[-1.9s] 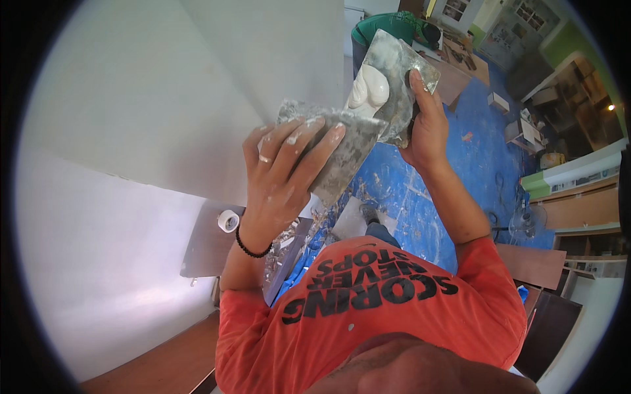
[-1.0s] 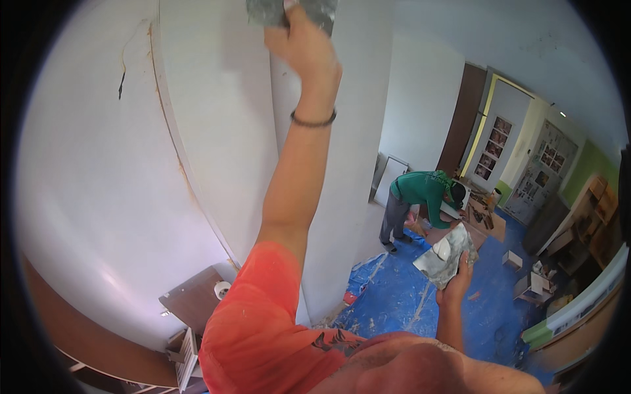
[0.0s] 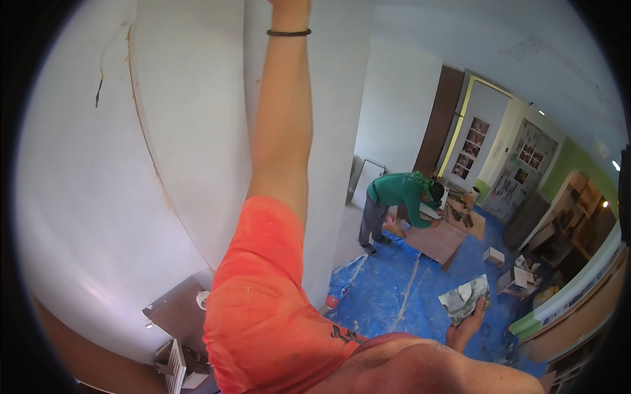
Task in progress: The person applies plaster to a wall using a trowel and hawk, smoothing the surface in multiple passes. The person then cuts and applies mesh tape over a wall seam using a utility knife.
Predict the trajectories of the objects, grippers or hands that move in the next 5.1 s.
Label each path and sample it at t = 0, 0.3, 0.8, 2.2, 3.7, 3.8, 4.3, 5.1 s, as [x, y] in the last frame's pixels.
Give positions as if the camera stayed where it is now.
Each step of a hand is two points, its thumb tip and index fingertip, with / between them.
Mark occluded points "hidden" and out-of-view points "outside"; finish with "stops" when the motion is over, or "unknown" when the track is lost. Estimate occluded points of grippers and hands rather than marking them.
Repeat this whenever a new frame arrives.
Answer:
dark metal plastering scraper: hidden hidden hidden [355, 255] [377, 286] [381, 289] [380, 275] [374, 277]
metal hawk plate with plaster: [464, 298] [462, 294] [461, 293] [429, 267] [407, 266] [401, 258] [387, 244] [383, 247]
left hand: outside outside outside [356, 263]/[356, 252] [375, 273]/[369, 262] [377, 273]/[378, 271] [378, 257]/[379, 257] [374, 257]/[376, 259]
right hand: [485, 297]/[481, 291] [483, 295]/[479, 288] [481, 293]/[477, 285] [450, 267]/[440, 256] [423, 263]/[422, 261] [416, 258]/[417, 257] [519, 78]/[530, 74] outside

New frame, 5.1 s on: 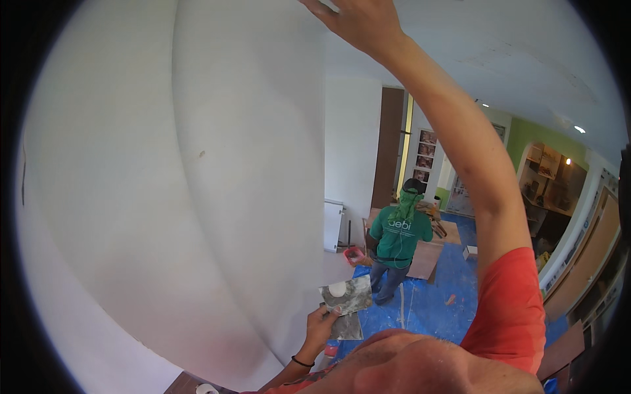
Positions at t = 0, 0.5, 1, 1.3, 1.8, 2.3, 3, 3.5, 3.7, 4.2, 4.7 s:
metal hawk plate with plaster: [346, 295] [350, 295] [350, 295] [349, 295] [354, 296] [351, 297] [357, 299] stops
white mesh tape strip: hidden hidden hidden hidden hidden hidden hidden [356, 17] [354, 15] outside outside
left hand: [339, 307]/[342, 308] [343, 308]/[345, 308] [343, 308]/[345, 309] [343, 308]/[345, 310] [344, 309]/[345, 312] [343, 309]/[343, 309] [350, 309]/[347, 316] stops
right hand: outside outside outside outside [327, 74]/[308, 70] [424, 116]/[402, 94] outside outside outside outside outside

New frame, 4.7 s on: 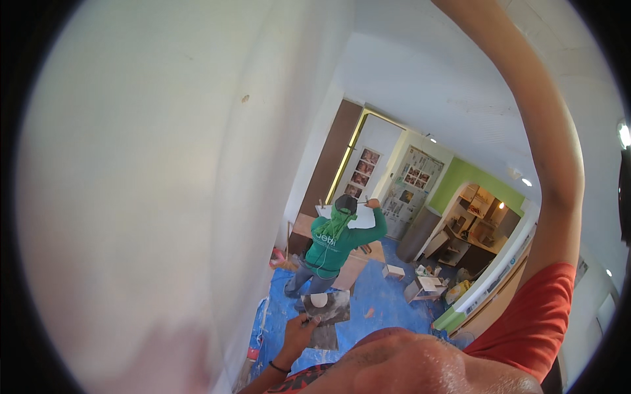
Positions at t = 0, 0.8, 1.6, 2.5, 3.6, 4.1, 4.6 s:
dark metal plastering scraper: [322, 336] [326, 340] [323, 333] [324, 336] [350, 189] [336, 315] [438, 363]
metal hawk plate with plaster: [326, 307] [330, 313] [327, 307] [330, 310] [366, 139] [371, 261] [468, 297]
white mesh tape strip: [537, 34] [525, 37] [516, 22] [506, 19] hidden hidden hidden
left hand: [319, 318]/[314, 324] [322, 323]/[316, 330] [318, 317]/[314, 324] [322, 319]/[319, 322] [338, 153]/[329, 161] [313, 262]/[317, 255] [432, 288]/[427, 286]
right hand: outside outside outside outside [517, 52]/[508, 34] unknown

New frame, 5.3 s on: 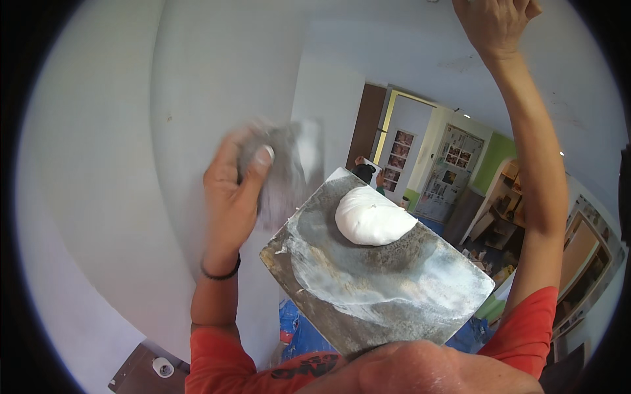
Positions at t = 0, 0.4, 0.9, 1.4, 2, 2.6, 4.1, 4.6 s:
dark metal plastering scraper: [281, 169] [272, 23] outside [271, 16] [297, 7] [304, 0] [300, 13] [306, 17]
metal hawk plate with plaster: [377, 264] [361, 249] [343, 240] [356, 259] [379, 260] [388, 257] [390, 271] [392, 275]
white mesh tape strip: hidden outside outside outside [506, 26] hidden hidden hidden
left hand: [267, 146]/[269, 127] [263, 8]/[258, 11] outside outside outside outside outside outside

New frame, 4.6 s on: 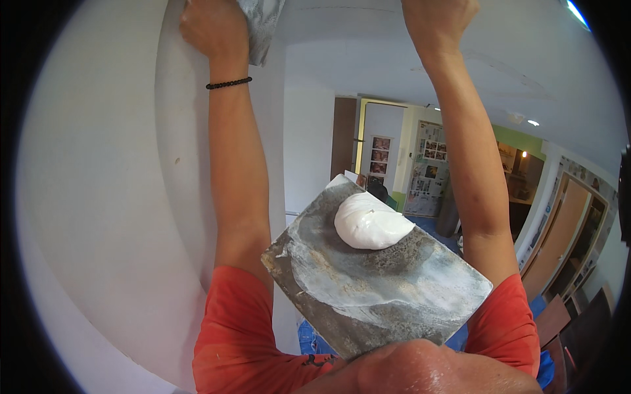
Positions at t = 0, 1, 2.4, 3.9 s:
dark metal plastering scraper: [260, 26] [266, 35] [275, 22] [331, 385]
metal hawk plate with plaster: [377, 270] [371, 273] [370, 273] [443, 286]
left hand: outside outside outside [314, 368]/[320, 369]
right hand: outside outside outside [481, 279]/[461, 274]

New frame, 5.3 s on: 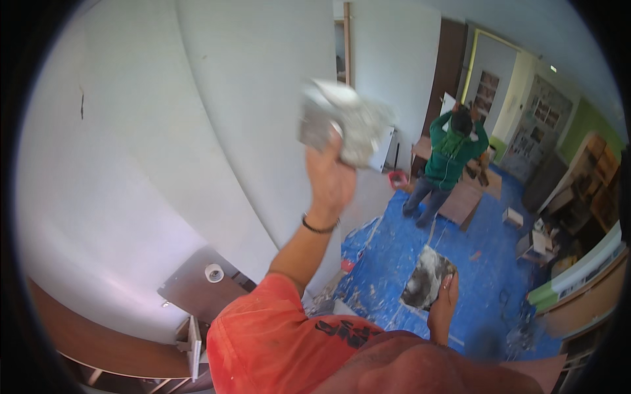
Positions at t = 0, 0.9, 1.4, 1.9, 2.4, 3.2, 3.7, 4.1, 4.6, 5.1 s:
dark metal plastering scraper: [345, 123] hidden hidden hidden hidden hidden [487, 281] [410, 289] [408, 281] [316, 77]
metal hawk plate with plaster: [429, 279] [446, 293] [447, 297] [452, 311] [451, 311] [454, 327] [446, 312] [438, 294] [466, 284] [448, 307]
left hand: [331, 128]/[329, 106] outside outside outside outside unknown
right hand: [448, 277]/[446, 265] [465, 293]/[469, 291] [464, 297]/[467, 295] [463, 319]/[466, 314] [465, 317]/[465, 310] [470, 333]/[471, 325] [458, 310]/[454, 299] [450, 290]/[444, 277] [463, 292]/[483, 286] [461, 306]/[462, 298]

